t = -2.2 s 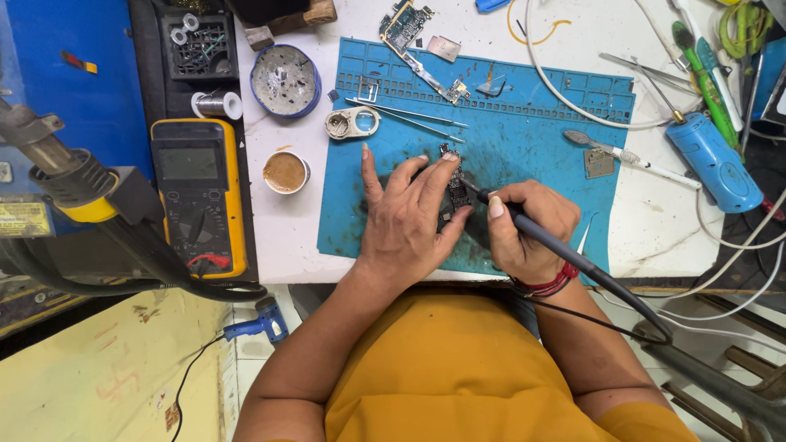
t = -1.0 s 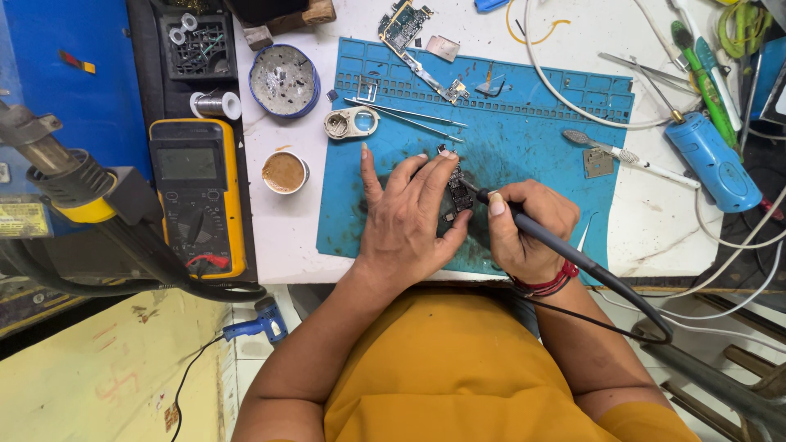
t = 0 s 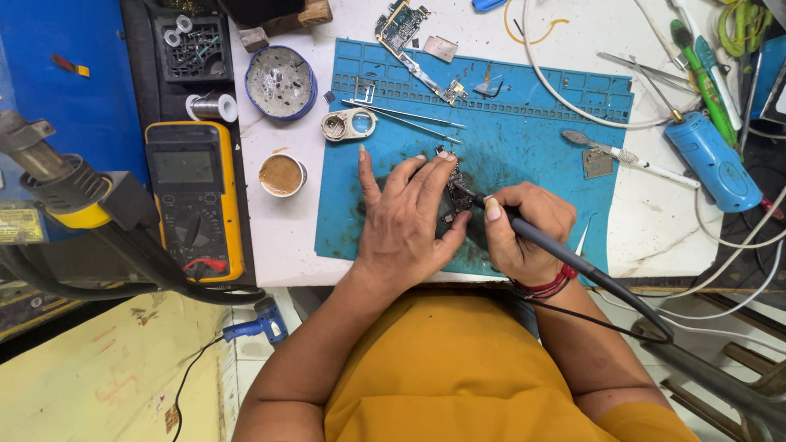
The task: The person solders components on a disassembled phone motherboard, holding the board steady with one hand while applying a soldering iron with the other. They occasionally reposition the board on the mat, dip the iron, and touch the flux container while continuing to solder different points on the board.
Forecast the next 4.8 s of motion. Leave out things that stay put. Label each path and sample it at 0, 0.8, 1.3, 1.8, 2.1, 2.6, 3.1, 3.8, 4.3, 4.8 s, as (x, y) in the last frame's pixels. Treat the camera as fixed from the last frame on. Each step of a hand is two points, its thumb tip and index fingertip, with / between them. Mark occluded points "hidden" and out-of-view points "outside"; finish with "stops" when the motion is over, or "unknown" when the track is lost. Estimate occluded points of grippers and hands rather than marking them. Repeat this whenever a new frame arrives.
left hand: (463, 219)/(450, 157) (463, 218)/(449, 157) (463, 218)/(449, 158) (463, 219)/(448, 157) (465, 219)/(450, 157) (464, 219)/(449, 157) (464, 218)/(449, 156) (443, 196)/(445, 161) stops
right hand: (492, 198)/(498, 206) (491, 197)/(497, 202) (504, 192)/(506, 189) (495, 195)/(501, 206) stops

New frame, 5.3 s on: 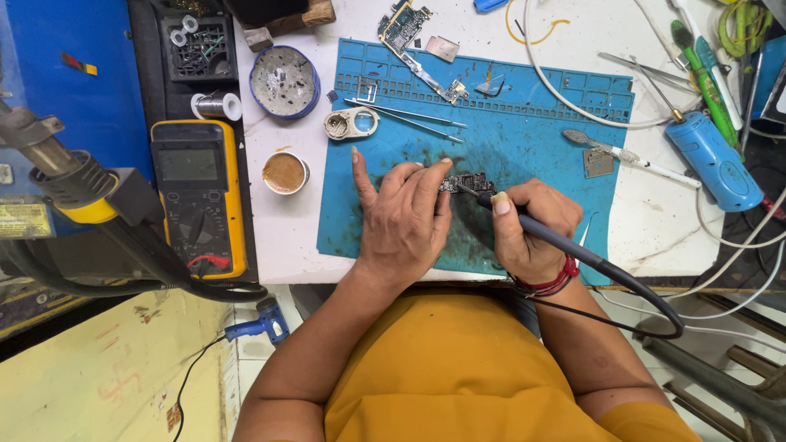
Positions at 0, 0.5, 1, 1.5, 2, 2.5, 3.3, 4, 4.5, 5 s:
grey soldering iron: (533, 226) (531, 226) (531, 225) (533, 226) (534, 226) (531, 226) (530, 226) (539, 204) (638, 202) (407, 305)
left hand: (446, 197)/(447, 159) (444, 197)/(445, 161) (446, 196)/(445, 160) (444, 196)/(445, 160) (445, 197)/(446, 161) (444, 197)/(444, 161) (446, 197)/(446, 161) (443, 191)/(443, 156) (467, 252)/(484, 260) (451, 344)/(464, 350)
right hand: (498, 194)/(505, 205) (497, 193)/(505, 204) (498, 193)/(504, 204) (500, 192)/(506, 203) (500, 191)/(505, 202) (497, 191)/(505, 202) (495, 193)/(503, 205) (510, 165)/(513, 168) (657, 185)/(610, 165) (437, 295)/(382, 286)

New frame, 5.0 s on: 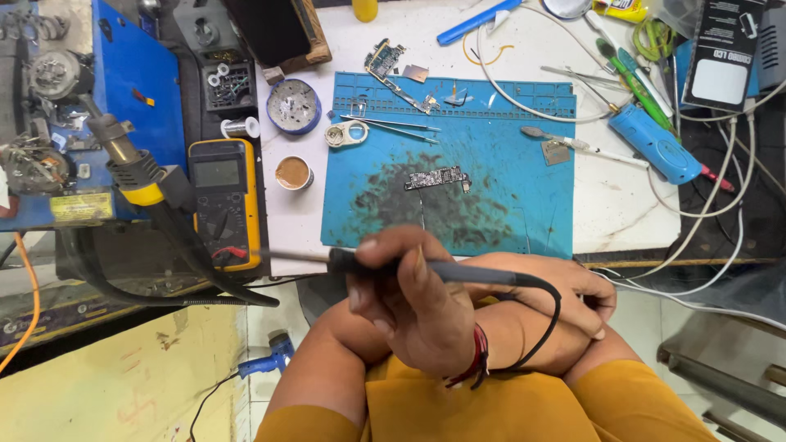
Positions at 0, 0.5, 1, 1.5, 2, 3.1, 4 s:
grey soldering iron: (399, 268) (367, 331) (550, 208) (518, 222) stops
left hand: (451, 330)/(464, 339) (588, 344)/(588, 328) (464, 247)/(461, 241) (435, 204)/(433, 179) stops
right hand: (424, 256)/(378, 253) (386, 331)/(336, 337) (533, 200)/(534, 180) (485, 200)/(491, 207) stops

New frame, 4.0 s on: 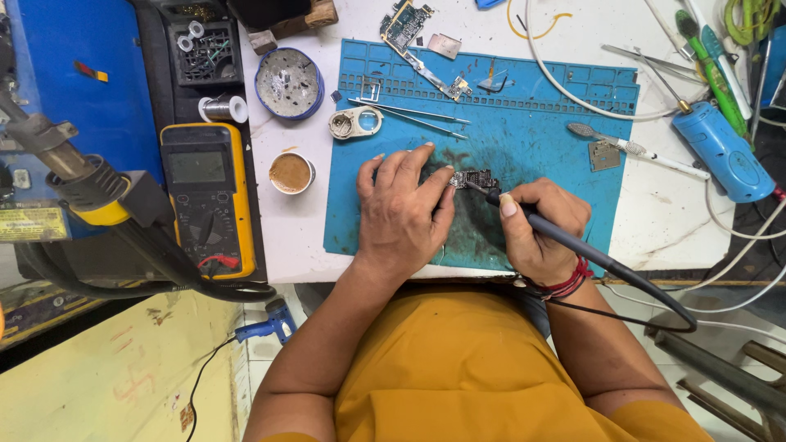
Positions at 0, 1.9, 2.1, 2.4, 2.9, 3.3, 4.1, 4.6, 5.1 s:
grey soldering iron: (540, 225) (539, 226) (541, 226) (540, 226) (540, 225) (535, 210) (548, 230) (534, 230) (533, 231)
left hand: (452, 195)/(449, 171) (452, 195)/(449, 171) (451, 195)/(449, 171) (451, 194)/(450, 171) (451, 194)/(450, 172) (450, 194)/(451, 172) (470, 216)/(452, 146) (475, 221)/(452, 150) (474, 221)/(452, 149)
right hand: (505, 196)/(513, 206) (506, 198)/(511, 207) (505, 198)/(511, 207) (504, 198)/(510, 206) (503, 196)/(509, 204) (500, 185)/(512, 171) (514, 204)/(517, 203) (503, 204)/(509, 207) (501, 205)/(508, 209)

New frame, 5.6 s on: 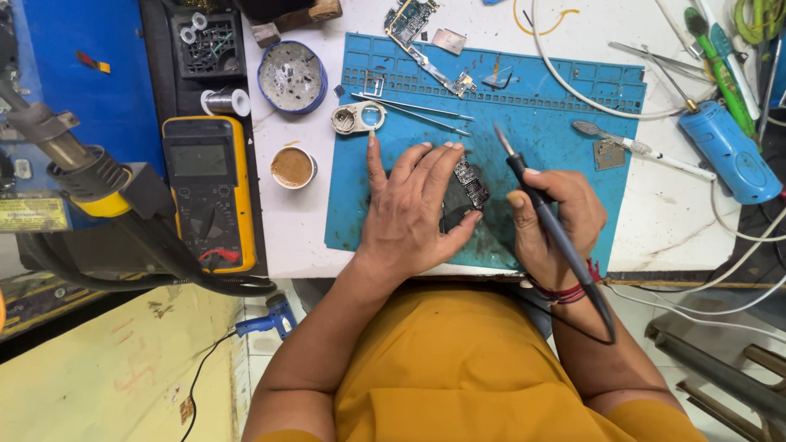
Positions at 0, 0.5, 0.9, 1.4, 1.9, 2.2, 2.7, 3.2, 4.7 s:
grey soldering iron: (545, 214) (538, 229) (539, 225) (538, 222) (537, 224) (537, 223) (536, 225) stops
right hand: (513, 194)/(529, 181) (505, 201)/(511, 205) (505, 197)/(511, 202) (506, 195)/(510, 200) (506, 196)/(511, 203) (505, 196)/(511, 201) (503, 195)/(509, 203) stops

